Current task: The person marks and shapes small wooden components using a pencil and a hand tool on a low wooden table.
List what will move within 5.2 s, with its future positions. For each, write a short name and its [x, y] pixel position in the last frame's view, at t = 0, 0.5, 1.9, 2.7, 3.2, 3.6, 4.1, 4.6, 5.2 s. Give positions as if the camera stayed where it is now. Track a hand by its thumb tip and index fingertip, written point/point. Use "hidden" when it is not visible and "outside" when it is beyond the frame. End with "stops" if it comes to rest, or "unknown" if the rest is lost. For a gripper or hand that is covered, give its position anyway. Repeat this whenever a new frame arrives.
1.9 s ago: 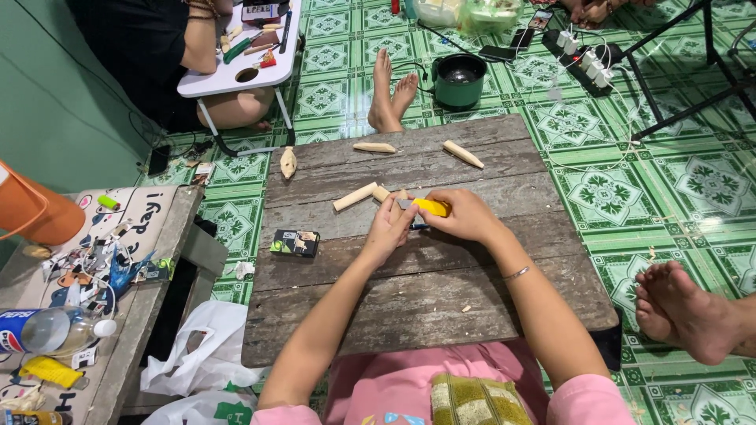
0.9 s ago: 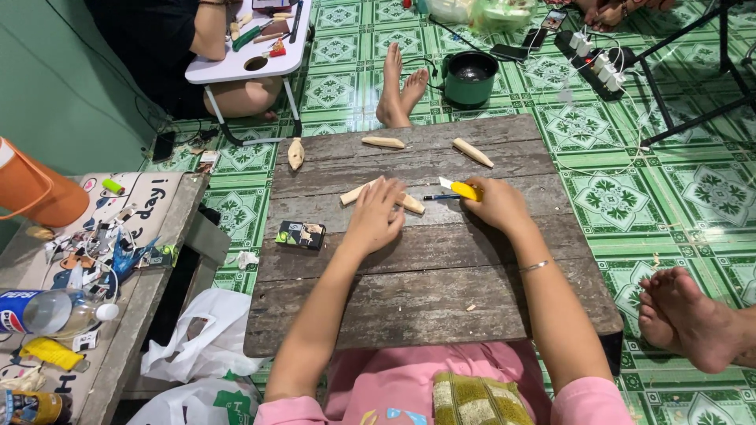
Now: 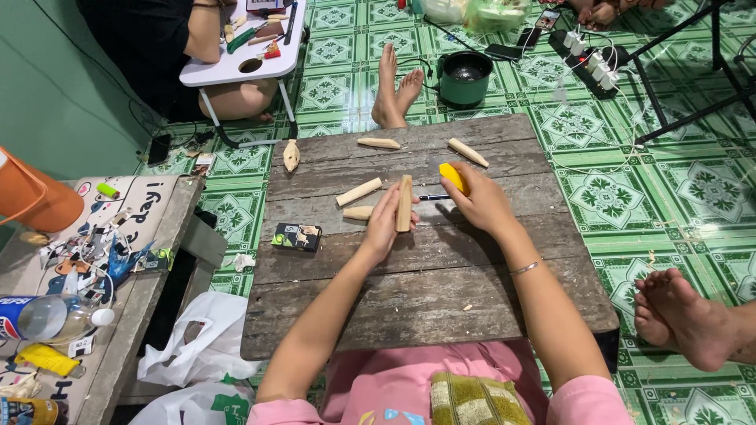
yellow utility knife: [451, 177] [432, 201] [431, 200] [431, 205] [433, 208] [430, 203] [433, 204] [428, 211] [425, 204]
left hand: [395, 193]/[404, 179] [399, 196]/[408, 180] [413, 201]/[408, 177] [414, 201]/[419, 191] [415, 204]/[418, 191] [413, 200]/[417, 193] [414, 200]/[416, 196] [424, 207]/[413, 214] [433, 212]/[420, 221]
right hand: [443, 183]/[447, 167] [423, 208]/[421, 179] [422, 207]/[414, 181] [421, 212]/[414, 186] [421, 216]/[413, 185] [420, 211]/[411, 188] [422, 212]/[415, 182] [427, 191]/[443, 212] [433, 189]/[445, 212]

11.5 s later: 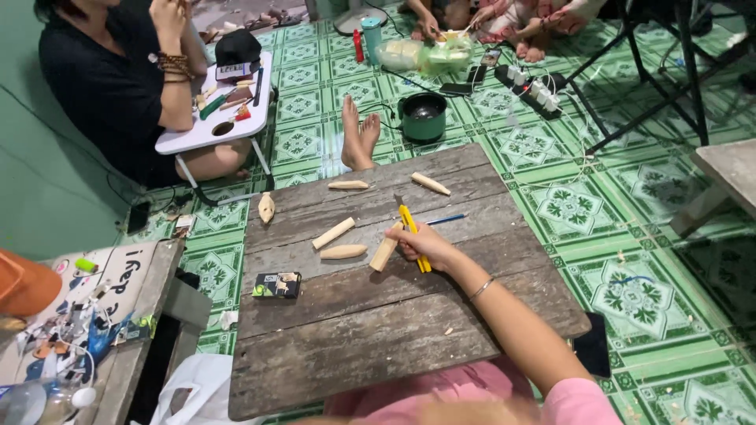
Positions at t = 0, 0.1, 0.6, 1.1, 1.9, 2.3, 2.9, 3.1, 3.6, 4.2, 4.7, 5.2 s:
yellow utility knife: [410, 224] [412, 216] [414, 221] [395, 238] [398, 236] [398, 235] [399, 237] stops
right hand: [384, 231]/[399, 237] [389, 226]/[403, 231] [396, 220]/[398, 225] [396, 229]/[413, 242] [401, 222]/[414, 238] [401, 221]/[413, 237] [401, 222]/[416, 239] stops

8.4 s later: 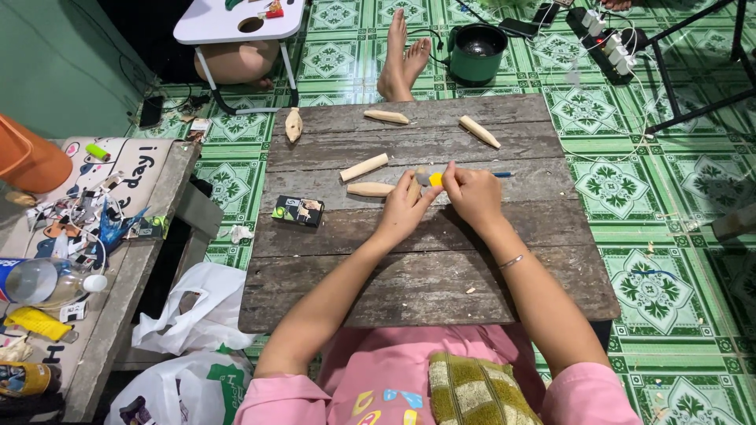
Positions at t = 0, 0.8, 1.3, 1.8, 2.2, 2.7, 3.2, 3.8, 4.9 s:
left hand: [441, 189]/[426, 184] [447, 200]/[431, 190] [444, 198]/[433, 186] [444, 195]/[430, 195] [443, 197]/[429, 189] [443, 196]/[428, 189] [443, 200]/[426, 190] [444, 200]/[427, 191] [411, 177]/[419, 174]

